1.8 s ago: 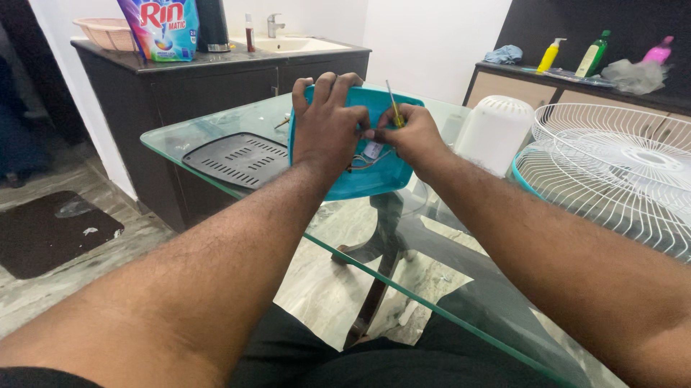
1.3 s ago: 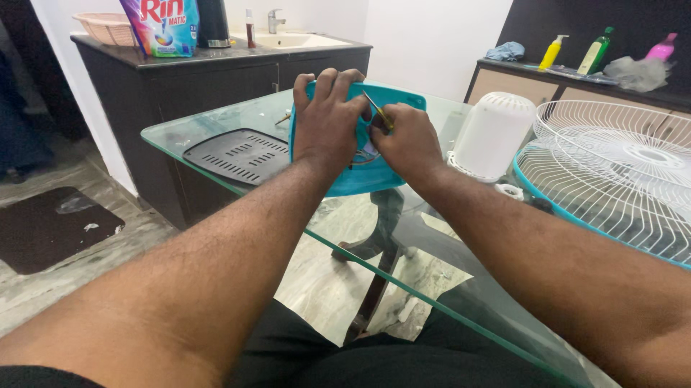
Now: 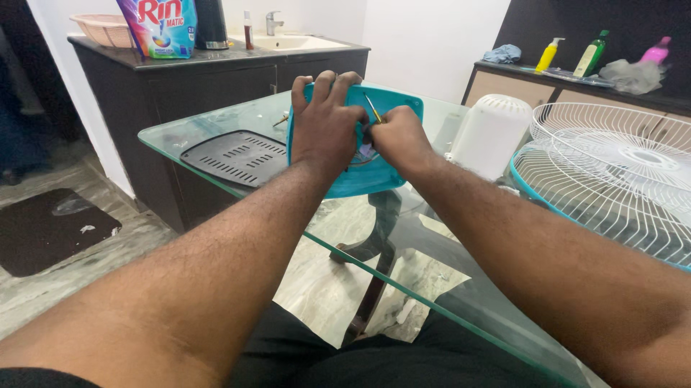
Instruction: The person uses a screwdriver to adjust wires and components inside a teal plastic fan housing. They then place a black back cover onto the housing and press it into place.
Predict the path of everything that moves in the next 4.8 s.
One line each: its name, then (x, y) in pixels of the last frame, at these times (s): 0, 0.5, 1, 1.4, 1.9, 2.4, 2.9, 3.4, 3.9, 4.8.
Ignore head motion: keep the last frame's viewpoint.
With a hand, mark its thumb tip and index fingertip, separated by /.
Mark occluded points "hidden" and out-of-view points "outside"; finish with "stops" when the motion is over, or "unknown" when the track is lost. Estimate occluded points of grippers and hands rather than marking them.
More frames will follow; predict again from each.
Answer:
yellow-handled screwdriver: (378, 116) (386, 126) (374, 118) (386, 126) (394, 158) (395, 145) (396, 142) (394, 141) (394, 142) (394, 148)
left hand: (356, 128)/(361, 126) (355, 132)/(359, 128) (354, 128)/(363, 124) (363, 137)/(360, 129) (361, 137)/(367, 132) (363, 137)/(364, 132) (363, 135)/(365, 131) (362, 135)/(362, 131) (362, 134)/(363, 130) (344, 90)/(357, 69)
right hand: (370, 130)/(371, 138) (368, 131)/(374, 145) (370, 126)/(372, 125) (371, 139)/(391, 131) (394, 168)/(403, 156) (394, 146)/(402, 146) (391, 143)/(400, 144) (393, 146)/(398, 142) (396, 150)/(404, 141) (398, 155)/(405, 147)

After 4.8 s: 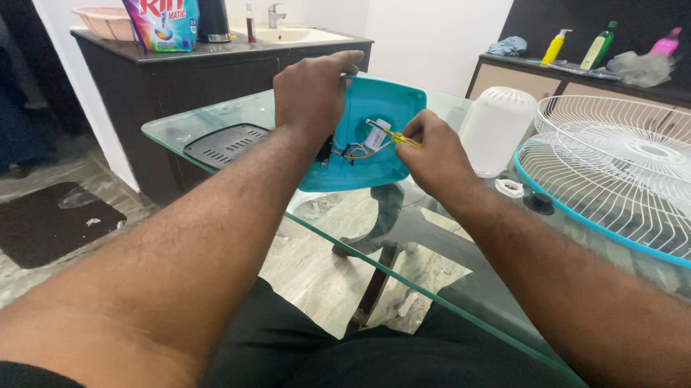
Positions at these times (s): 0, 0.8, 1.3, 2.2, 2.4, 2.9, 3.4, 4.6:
left hand: (347, 76)/(360, 54) (340, 78)/(344, 64) (338, 79)/(341, 63) (334, 79)/(340, 68) (333, 78)/(341, 68) stops
right hand: (402, 143)/(408, 136) (398, 142)/(408, 134) (399, 131)/(395, 150) (395, 134)/(397, 141) (393, 131)/(402, 127) (400, 120)/(396, 137) (393, 131)/(403, 128) (397, 132)/(397, 120)

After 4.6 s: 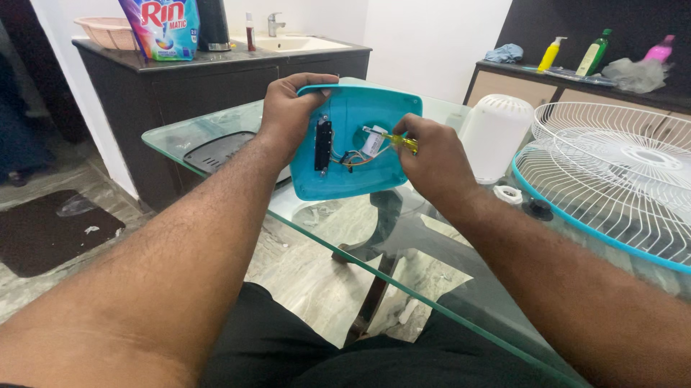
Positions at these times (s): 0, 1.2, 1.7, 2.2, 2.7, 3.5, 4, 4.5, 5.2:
left hand: (327, 92)/(336, 83) (331, 94)/(338, 84) (330, 94)/(339, 82) (330, 94)/(339, 82) (330, 93)/(339, 82) (330, 93)/(339, 82) (329, 93)/(338, 82) (323, 107)/(337, 82) (317, 115)/(337, 84)
right hand: (394, 143)/(395, 132) (390, 149)/(400, 141) (387, 145)/(392, 138) (397, 133)/(398, 144) (387, 146)/(392, 137) (391, 141)/(398, 141) (395, 143)/(401, 143) (387, 141)/(397, 144) (389, 139)/(395, 150)

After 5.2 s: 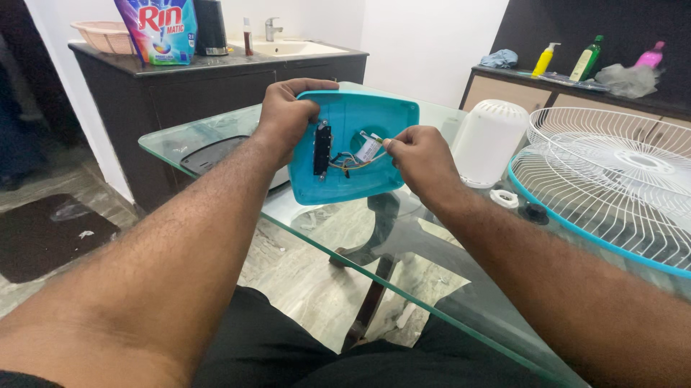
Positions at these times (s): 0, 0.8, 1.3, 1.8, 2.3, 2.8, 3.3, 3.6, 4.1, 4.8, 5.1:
teal plastic fan housing: (353, 148) (353, 148) (353, 148) (354, 146) (357, 142) (358, 141) (362, 132) (359, 139) stops
yellow-handled screwdriver: (387, 143) (385, 144) (385, 149) (431, 184) (459, 202) (463, 209) (473, 218) (481, 226) stops
black vented back cover: (226, 156) (226, 156) (226, 156) (226, 156) (226, 156) (226, 156) (226, 156) (226, 156) (226, 156) (241, 167) (232, 172)
left hand: (315, 119)/(335, 89) (313, 120)/(332, 89) (313, 113)/(334, 88) (328, 102)/(327, 98) (308, 124)/(312, 127) (312, 148)/(316, 159) (321, 154)/(316, 156) (322, 171)/(314, 159) (322, 175)/(312, 164) (228, 191)/(248, 173) (229, 203)/(244, 190)
right hand: (386, 143)/(392, 153) (388, 142)/(390, 152) (387, 149)/(388, 155) (437, 192)/(439, 187) (469, 214)/(473, 206) (472, 222)/(474, 212) (427, 218)/(427, 202) (417, 204)/(417, 187) (397, 180)/(401, 181) stops

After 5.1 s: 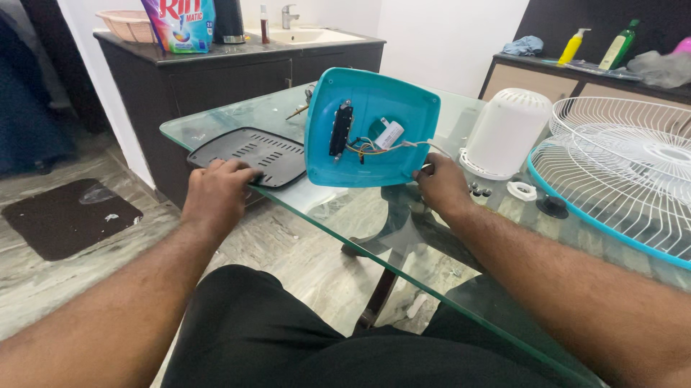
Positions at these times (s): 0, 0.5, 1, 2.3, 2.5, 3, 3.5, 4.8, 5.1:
black vented back cover: (248, 156) (244, 154) (217, 143) (367, 141) (367, 143) (359, 141) (356, 141) (364, 137) (365, 136)
left hand: (244, 190)/(259, 177) (226, 171)/(239, 167) (237, 107)/(244, 92) (378, 120)/(400, 85) (377, 121)/(405, 81) (376, 122)/(394, 81) (375, 120)/(392, 81) (352, 102)/(358, 68) (339, 105)/(342, 71)
right hand: (414, 173)/(418, 166) (414, 174)/(416, 167) (413, 173)/(416, 166) (419, 177)/(417, 166) (418, 177)/(417, 164) (429, 144)/(413, 150) (399, 164)/(409, 150) (419, 156)/(419, 154) (421, 157)/(419, 155)

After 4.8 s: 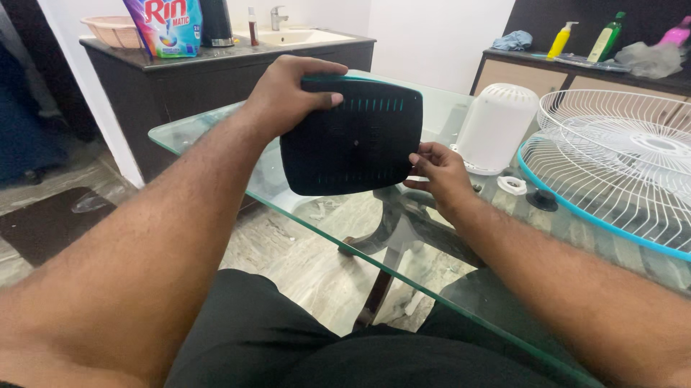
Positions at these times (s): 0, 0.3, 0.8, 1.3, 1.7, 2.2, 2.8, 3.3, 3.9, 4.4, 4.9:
left hand: (341, 103)/(346, 68) (328, 106)/(329, 72) (323, 96)/(323, 67) (331, 93)/(321, 73) (331, 93)/(320, 74) (339, 95)/(322, 75) (338, 90)/(324, 74) (336, 97)/(320, 78) (336, 96)/(319, 92) (338, 94)/(318, 90) (339, 110)/(315, 93)

